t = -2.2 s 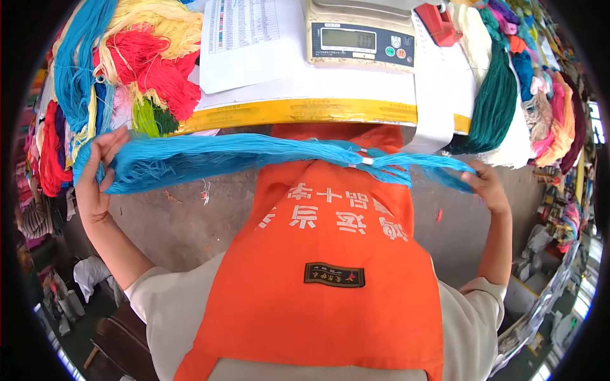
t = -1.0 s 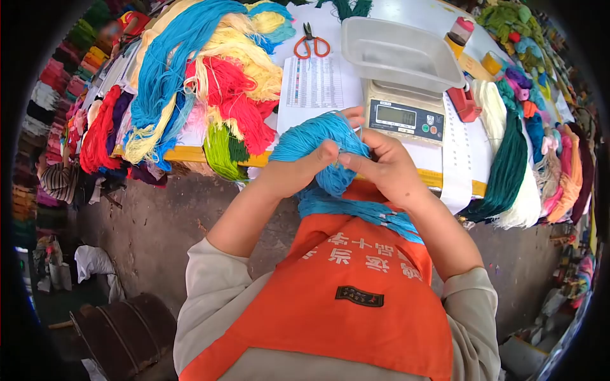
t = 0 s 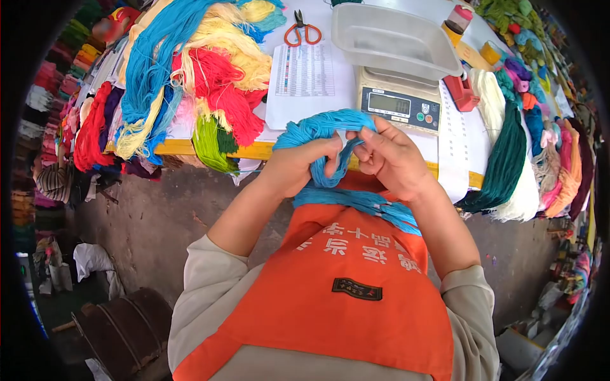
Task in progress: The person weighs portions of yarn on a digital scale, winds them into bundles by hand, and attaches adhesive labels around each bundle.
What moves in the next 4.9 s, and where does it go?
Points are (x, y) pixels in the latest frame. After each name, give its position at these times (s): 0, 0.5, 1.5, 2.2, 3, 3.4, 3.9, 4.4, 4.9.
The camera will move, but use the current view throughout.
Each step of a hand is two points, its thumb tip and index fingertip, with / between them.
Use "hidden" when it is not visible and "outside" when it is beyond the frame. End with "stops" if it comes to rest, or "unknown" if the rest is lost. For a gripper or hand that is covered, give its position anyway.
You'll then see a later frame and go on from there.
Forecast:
large blue yarn hank: (313, 133) (237, 139) (182, 137) (231, 140) (252, 148) (263, 141) (267, 139) (267, 140) (291, 166)
small blue yarn bundle: hidden (383, 174) (477, 131) (405, 45) (410, 51) stops
left hand: (342, 141)/(350, 132) (197, 123)/(203, 126) (215, 106)/(224, 104) (278, 120)/(278, 120) (291, 120)/(290, 122) (295, 122)/(291, 126) (298, 121)/(294, 123) (297, 120)/(293, 122) (273, 134)/(338, 128)
right hand: (363, 127)/(362, 135) (431, 181)/(429, 194) unknown

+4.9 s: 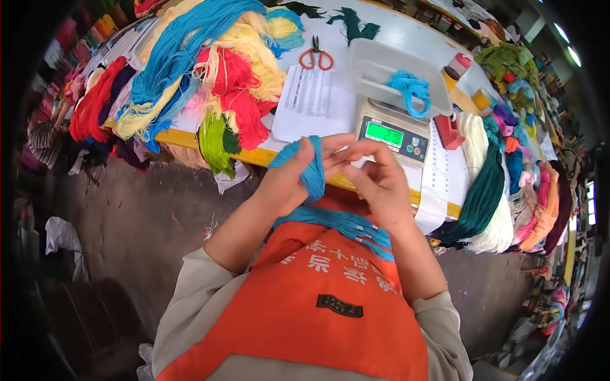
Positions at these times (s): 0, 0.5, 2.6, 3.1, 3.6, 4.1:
large blue yarn hank: (305, 164) (289, 166) (245, 219) (289, 200) (333, 196) (350, 193)
small blue yarn bundle: (410, 90) (410, 90) (410, 90) (410, 90) (383, 127) (389, 150)
left hand: (299, 132)/(348, 141) (300, 144)/(334, 145) (229, 237)/(228, 242) (316, 225)/(342, 213) (373, 207)/(380, 189) (379, 204)/(392, 189)
right hand: (348, 172)/(352, 157) (324, 164)/(322, 161) (462, 27)/(458, 31) (415, 125)/(421, 104) (357, 213)/(361, 210) (448, 185)/(450, 178)

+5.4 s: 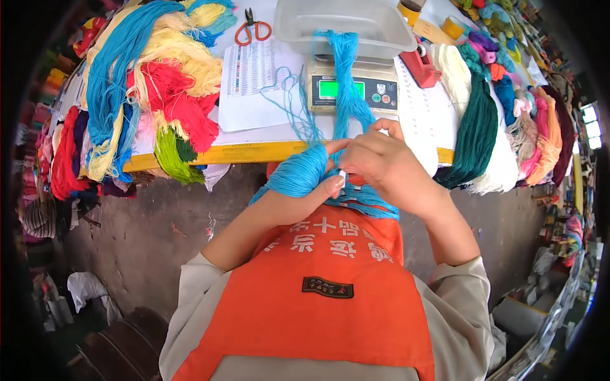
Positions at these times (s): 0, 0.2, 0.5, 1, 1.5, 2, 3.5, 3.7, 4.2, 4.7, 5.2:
large blue yarn hank: (297, 174) (282, 172) (272, 188) (279, 170) (270, 171) (174, 202) (240, 141) (246, 146) (176, 184) (147, 211) (111, 202)
small blue yarn bundle: (351, 105) (346, 100) (341, 98) (329, 103) (334, 107) (307, 171) hidden hidden hidden hidden hidden
small blue yarn bundle: hidden hidden hidden hidden hidden hidden hidden hidden (389, 189) (402, 203) (437, 113)
small white adhesive label: (342, 178) (324, 160) (317, 152) (319, 175) (319, 166) (335, 170) hidden hidden hidden hidden hidden
left hand: (339, 179)/(345, 143) (324, 176)/(327, 137) (315, 171)/(318, 143) (315, 177)/(312, 195) (313, 170)/(312, 166) (138, 169)/(158, 169) (276, 147)/(282, 131) (266, 162)/(279, 154) (74, 162)/(77, 161) (81, 216)/(80, 216) (87, 181)/(89, 167)
right hand: (358, 167)/(349, 164) (328, 163)/(319, 150) (324, 163)/(319, 142) (327, 180)/(327, 175) (333, 175)/(329, 152) (453, 176)/(459, 179) (286, 141)/(291, 140) (302, 158)/(301, 159) (463, 191)/(464, 203) (494, 192)/(495, 199) unknown

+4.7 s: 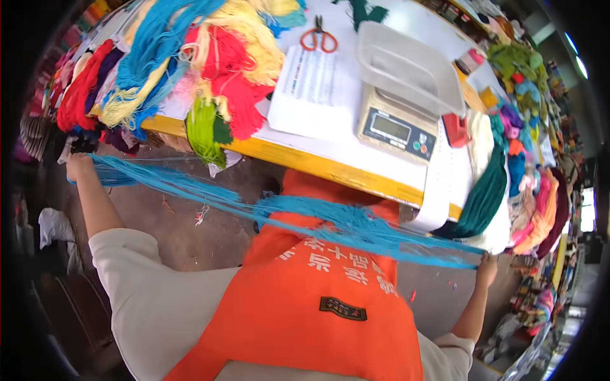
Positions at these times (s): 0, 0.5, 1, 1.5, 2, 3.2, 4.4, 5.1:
large blue yarn hank: (148, 176) (129, 155) (136, 161) (112, 226) (128, 230) (271, 175) (340, 166) (338, 215)
small blue yarn bundle: (400, 243) (474, 179) (458, 38) (407, 78) (407, 78) (416, 86) (409, 103) (399, 130)
left hand: (80, 156)/(78, 155) (110, 121)/(118, 107) (53, 193)/(47, 161) unknown

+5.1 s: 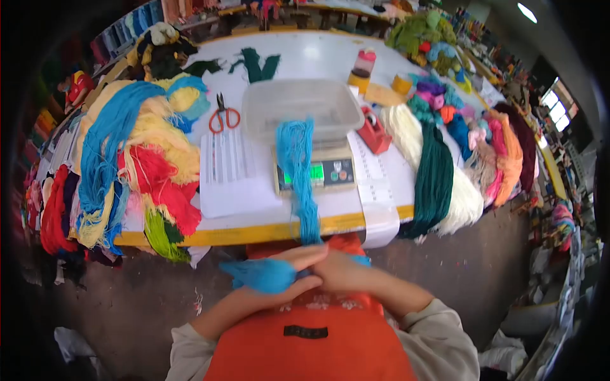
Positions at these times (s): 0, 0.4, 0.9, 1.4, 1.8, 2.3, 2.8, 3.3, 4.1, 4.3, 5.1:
large blue yarn hank: (262, 274) (271, 267) (272, 267) (264, 270) (264, 272) (263, 273) (261, 272) (266, 260) (252, 263) (256, 250) (250, 244)
small blue yarn bundle: (299, 176) (305, 205) (307, 208) (302, 207) (302, 207) (304, 206) (301, 207) (292, 202) (284, 205) stops
small white adhesive label: hidden hidden hidden hidden hidden hidden hidden (314, 264) (299, 259) (295, 258) (292, 238)
left hand: (316, 284)/(325, 249) (311, 268)/(318, 252) (311, 267)/(318, 254) (306, 268)/(315, 256) (305, 267)/(313, 258) (302, 268)/(309, 261) (302, 269)/(309, 258) (309, 266)/(313, 235) (294, 248)/(294, 244) (290, 249)/(289, 254) (290, 239)/(287, 226)
right hand: (307, 279)/(298, 269) (352, 237)/(350, 236) (387, 194)/(388, 187) (387, 196)/(388, 185) (382, 191)/(390, 186) (385, 191)/(391, 186) (387, 193)/(391, 192) (324, 259)/(317, 248) (302, 242)/(297, 230) (304, 252)/(296, 246) (298, 244)/(299, 225)

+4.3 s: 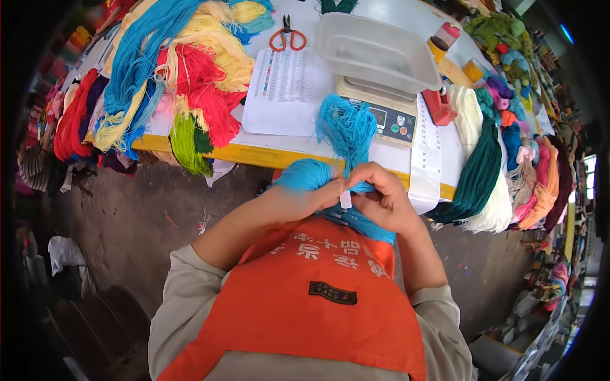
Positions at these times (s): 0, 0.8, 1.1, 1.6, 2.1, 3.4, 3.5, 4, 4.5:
large blue yarn hank: (303, 177) (298, 169) (219, 155) (184, 175) (283, 166) (290, 179) (290, 180) (267, 159) (249, 144)
small blue yarn bundle: (350, 135) (349, 136) (345, 174) (359, 214) hidden hidden hidden hidden hidden
small white adhesive label: (345, 199) (348, 176) (252, 150) hidden hidden hidden hidden hidden hidden
left hand: (343, 187)/(337, 192) (347, 176)/(347, 160) (228, 128)/(249, 143) (170, 133)/(184, 137) (313, 164)/(320, 176) (324, 180)/(328, 191) (324, 180)/(328, 191) (275, 144)/(291, 155) (237, 119)/(268, 118)
right hand: (357, 194)/(352, 185) (352, 184)/(360, 163) (427, 194)/(427, 191) (427, 233)/(427, 217) (490, 301)/(466, 274) (540, 323)/(540, 306) (527, 313)/(525, 295) (496, 275)/(481, 224) (451, 210)/(400, 121)

